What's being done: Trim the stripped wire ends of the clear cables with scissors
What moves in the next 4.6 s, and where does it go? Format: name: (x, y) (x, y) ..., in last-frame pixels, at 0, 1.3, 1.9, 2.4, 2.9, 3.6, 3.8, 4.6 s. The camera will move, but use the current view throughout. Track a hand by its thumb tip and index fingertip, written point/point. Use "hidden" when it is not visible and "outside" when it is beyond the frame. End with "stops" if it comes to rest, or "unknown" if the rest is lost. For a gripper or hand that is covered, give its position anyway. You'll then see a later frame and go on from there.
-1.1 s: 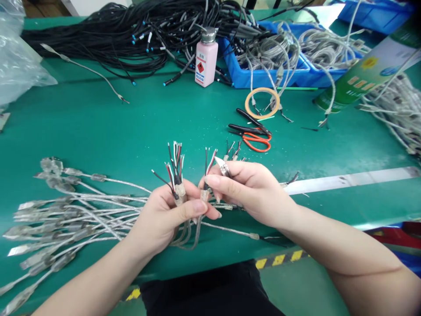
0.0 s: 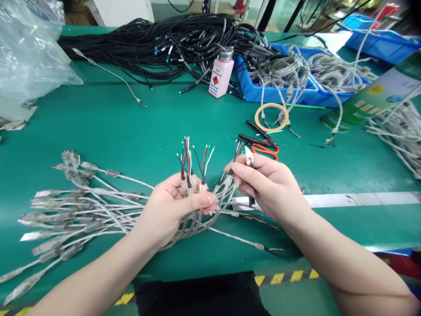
bunch of clear cables: (189, 198) (198, 204) (191, 202) (189, 200) (192, 201) (192, 199) (191, 198) (194, 203)
small metal snips: (250, 163) (237, 181) (240, 184) (225, 194) (222, 199) (225, 195) (223, 194) (250, 185)
left hand: (216, 195)/(203, 190) (222, 203)/(205, 195) (217, 191)/(207, 191) (211, 191)/(209, 189) (212, 197)/(212, 190) (215, 193)/(209, 199) (214, 192)/(210, 200) (222, 200)/(212, 198)
right hand: (231, 163)/(229, 173) (217, 196)/(220, 202) (212, 199)/(223, 196) (230, 198)/(215, 186) (226, 203)/(214, 192) (230, 197)/(218, 185) (229, 196)/(216, 186) (222, 195)/(225, 197)

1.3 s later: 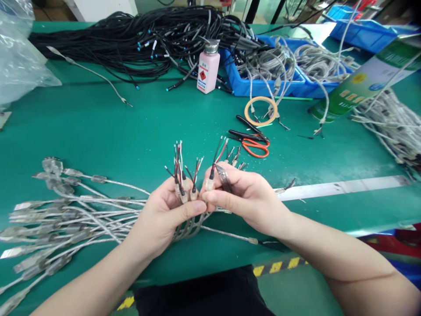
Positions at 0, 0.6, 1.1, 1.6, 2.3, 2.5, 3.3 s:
bunch of clear cables: (185, 205) (178, 204) (176, 203) (178, 204) (178, 201) (177, 200) (181, 205)
small metal snips: (224, 179) (228, 182) (213, 193) (210, 199) (213, 194) (212, 193) (237, 182)
left hand: (210, 203)/(194, 195) (204, 191)/(196, 191) (198, 192)/(197, 189) (199, 197)/(200, 190) (202, 193)/(197, 200) (201, 193)/(198, 200) (209, 200)/(201, 198)
right hand: (204, 196)/(208, 202) (200, 200)/(212, 195) (218, 197)/(202, 185) (214, 202)/(202, 192) (218, 196)/(206, 184) (217, 195)/(204, 186) (210, 195)/(212, 196)

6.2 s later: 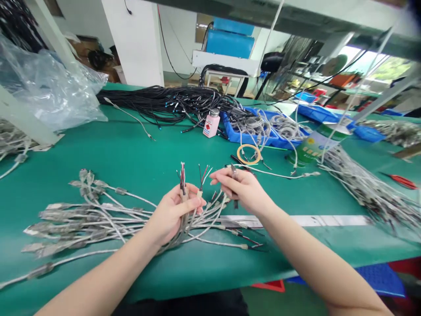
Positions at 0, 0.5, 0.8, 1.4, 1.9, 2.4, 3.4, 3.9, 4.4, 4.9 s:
bunch of clear cables: (185, 211) (193, 207) (194, 205) (195, 205) (193, 205) stops
small metal snips: (235, 179) (226, 185) (226, 184) (229, 186) (232, 185) (232, 184) (237, 180) (227, 188) (210, 200) (209, 202)
left hand: (206, 197)/(198, 191) (208, 201)/(205, 204) (210, 204)/(205, 202) (210, 201)/(204, 203) (205, 200)/(204, 194) (205, 197)/(199, 196) (206, 201)/(201, 195) (210, 206)/(204, 198) (208, 204)/(203, 195) (208, 204)/(205, 194)
right hand: (217, 173)/(211, 177) (206, 187)/(206, 192) (207, 187)/(212, 193) (209, 185)/(210, 193) (214, 183)/(216, 192) (213, 183)/(217, 189) (222, 179)/(222, 172) (215, 191)/(208, 190) (213, 202)/(201, 191) (213, 202)/(202, 194)

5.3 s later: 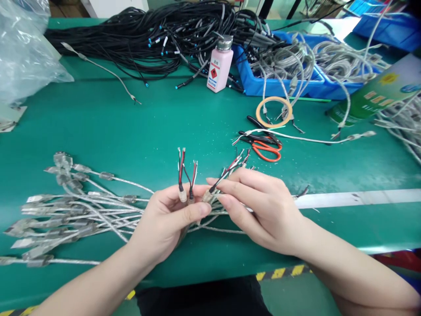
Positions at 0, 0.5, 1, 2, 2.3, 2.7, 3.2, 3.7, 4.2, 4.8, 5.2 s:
bunch of clear cables: (188, 207) (191, 209) (189, 207) (189, 208) (188, 208) (188, 206) (187, 206) (190, 207) (191, 208) (195, 214) (196, 213)
small metal snips: (217, 196) (218, 195) (217, 197) (217, 198) (218, 196) (217, 194) (217, 194) (230, 191) (245, 186) (254, 176) (252, 179)
left hand: (216, 205)/(210, 190) (213, 202)/(208, 193) (212, 200)/(206, 191) (214, 202)/(205, 196) (214, 199)/(202, 193) (209, 196)/(204, 191) (211, 199)/(202, 192) (213, 195)/(210, 194) (216, 202)/(199, 197) (221, 210)/(215, 202) (221, 208)/(218, 201)
right hand: (221, 197)/(207, 183) (220, 196)/(212, 183) (220, 198)/(209, 188) (217, 200)/(209, 187) (216, 198)/(212, 183) (221, 196)/(211, 184) (219, 196)/(210, 187) (225, 188)/(235, 217) (220, 186)/(221, 189) (224, 179)/(230, 189) (221, 182)/(222, 191)

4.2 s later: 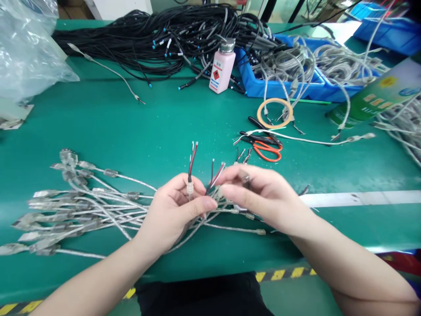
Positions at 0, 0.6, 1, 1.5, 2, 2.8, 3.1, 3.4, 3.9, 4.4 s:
bunch of clear cables: (193, 204) (197, 209) (199, 208) (200, 208) (197, 208) (197, 212) (198, 214) (197, 212) (197, 209) (201, 207)
small metal snips: (247, 183) (255, 173) (253, 176) (252, 180) (250, 181) (259, 166) (258, 163) (257, 163) (255, 166) (249, 163)
left hand: (218, 198)/(202, 193) (222, 205)/(217, 198) (222, 203)/(220, 196) (220, 200)/(220, 201) (220, 205)/(213, 197) (209, 200)/(218, 180) (214, 201)/(207, 190) (214, 196)/(209, 188) (208, 190)/(213, 187) (211, 192)/(211, 188)
right hand: (223, 182)/(223, 186) (226, 176)/(232, 185) (223, 179)/(224, 188) (222, 188)/(225, 197) (221, 189)/(224, 196) (236, 162)/(233, 174) (236, 158)/(234, 170) (233, 158)/(236, 172) (230, 160)/(240, 177) (232, 160)/(231, 159)

